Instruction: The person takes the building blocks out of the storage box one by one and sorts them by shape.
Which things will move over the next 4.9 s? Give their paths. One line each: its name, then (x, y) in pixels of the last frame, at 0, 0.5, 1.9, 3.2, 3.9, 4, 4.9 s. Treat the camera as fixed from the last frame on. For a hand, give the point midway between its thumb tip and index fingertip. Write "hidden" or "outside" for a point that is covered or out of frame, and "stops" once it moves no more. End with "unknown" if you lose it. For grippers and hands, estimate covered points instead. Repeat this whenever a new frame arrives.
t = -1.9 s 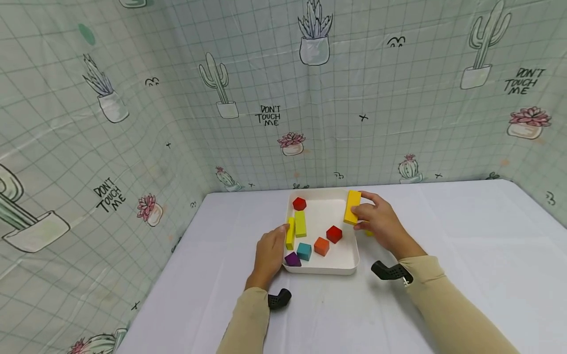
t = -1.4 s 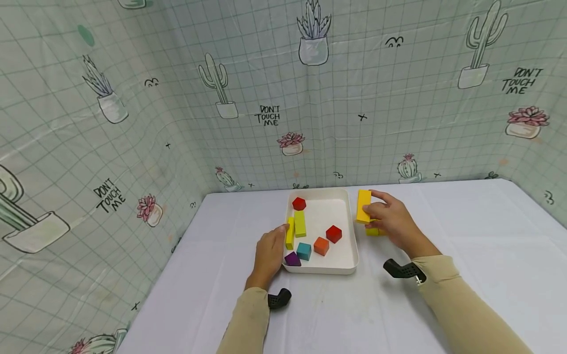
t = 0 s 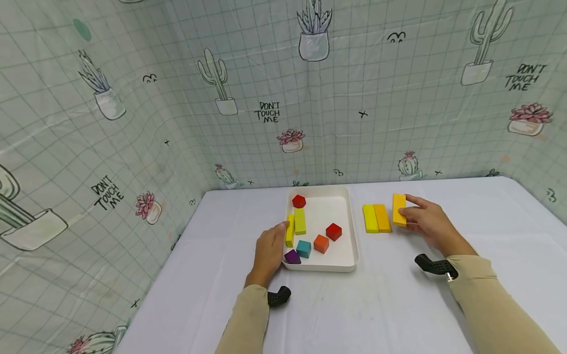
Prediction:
right hand: (401, 201) (403, 204) (397, 213) (332, 204) (316, 206) (316, 207) (304, 216)

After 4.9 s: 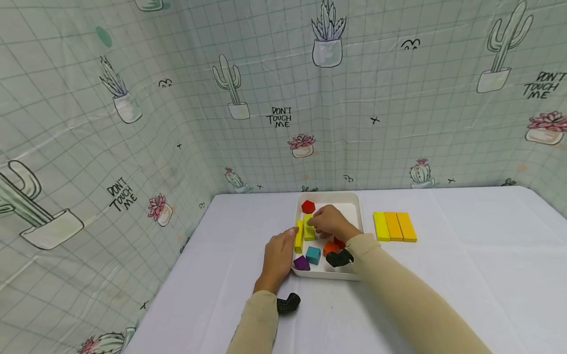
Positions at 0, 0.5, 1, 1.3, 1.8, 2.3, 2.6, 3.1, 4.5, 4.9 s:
pale lime-yellow rectangular block: (308, 227) (308, 228) (307, 226) (306, 225) (308, 226) (317, 217) (327, 216) (340, 217) (399, 221) (409, 219)
right hand: (313, 221) (315, 221) (313, 221) (313, 219) (315, 218) (322, 208) (332, 208) (346, 209) (403, 211) (412, 209)

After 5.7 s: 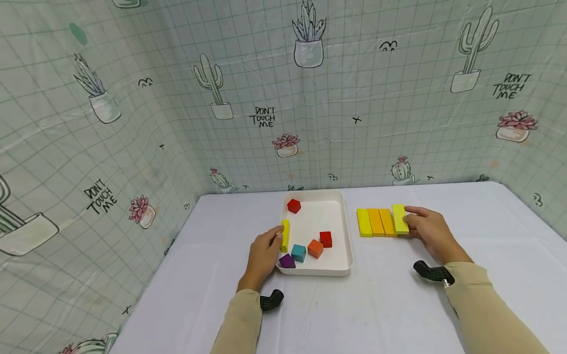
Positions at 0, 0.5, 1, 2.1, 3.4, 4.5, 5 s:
right hand: (404, 210) (403, 215) (403, 217) (379, 209) (309, 212) (291, 220) (285, 224)

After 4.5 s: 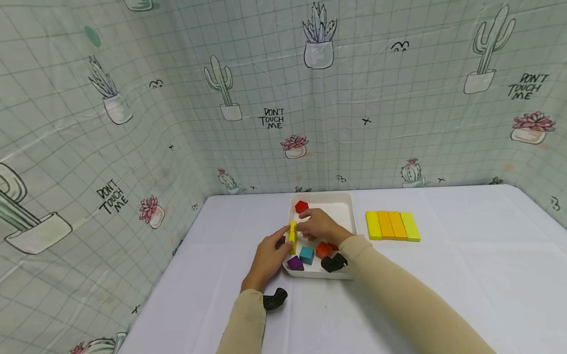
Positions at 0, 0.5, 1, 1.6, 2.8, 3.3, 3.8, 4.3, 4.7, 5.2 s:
bright yellow rectangular block: (293, 237) (293, 236) (294, 237) (297, 236) (347, 217) (368, 220) (386, 217) (409, 215) (421, 220) (425, 226)
right hand: (299, 222) (293, 226) (295, 226) (300, 226) (351, 206) (370, 206) (390, 202) (411, 203) (422, 209) (426, 216)

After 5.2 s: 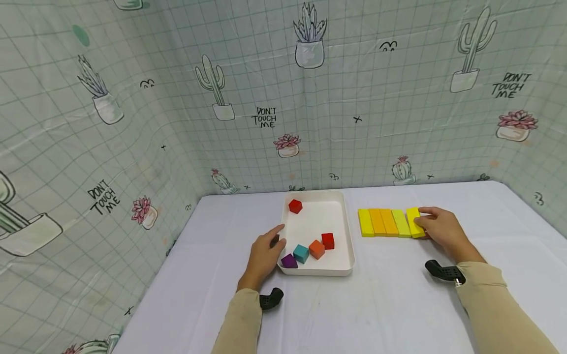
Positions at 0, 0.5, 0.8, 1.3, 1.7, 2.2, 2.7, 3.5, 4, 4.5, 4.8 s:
red cube: (328, 241) (328, 241) (328, 241) (328, 241) (328, 241) (328, 241) (328, 241) (327, 240) (328, 236) (328, 229) (331, 225)
right hand: (416, 213) (414, 214) (415, 215) (412, 206) (375, 206) (341, 217) (329, 225) (330, 237) (332, 236) (331, 228) (335, 223)

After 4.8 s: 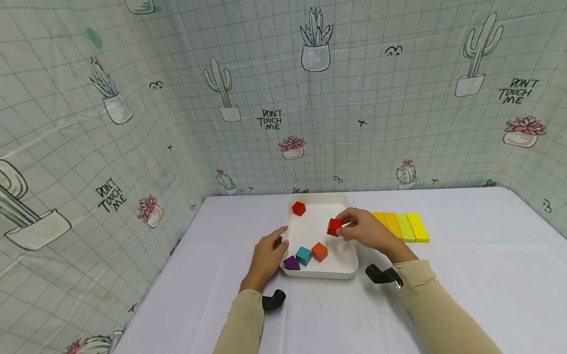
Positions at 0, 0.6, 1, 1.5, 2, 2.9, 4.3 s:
red cube: (335, 227) (352, 226) (370, 231) (378, 244) (377, 251) stops
right hand: (338, 225) (356, 223) (373, 226) (381, 238) (377, 245) (377, 249) (375, 227)

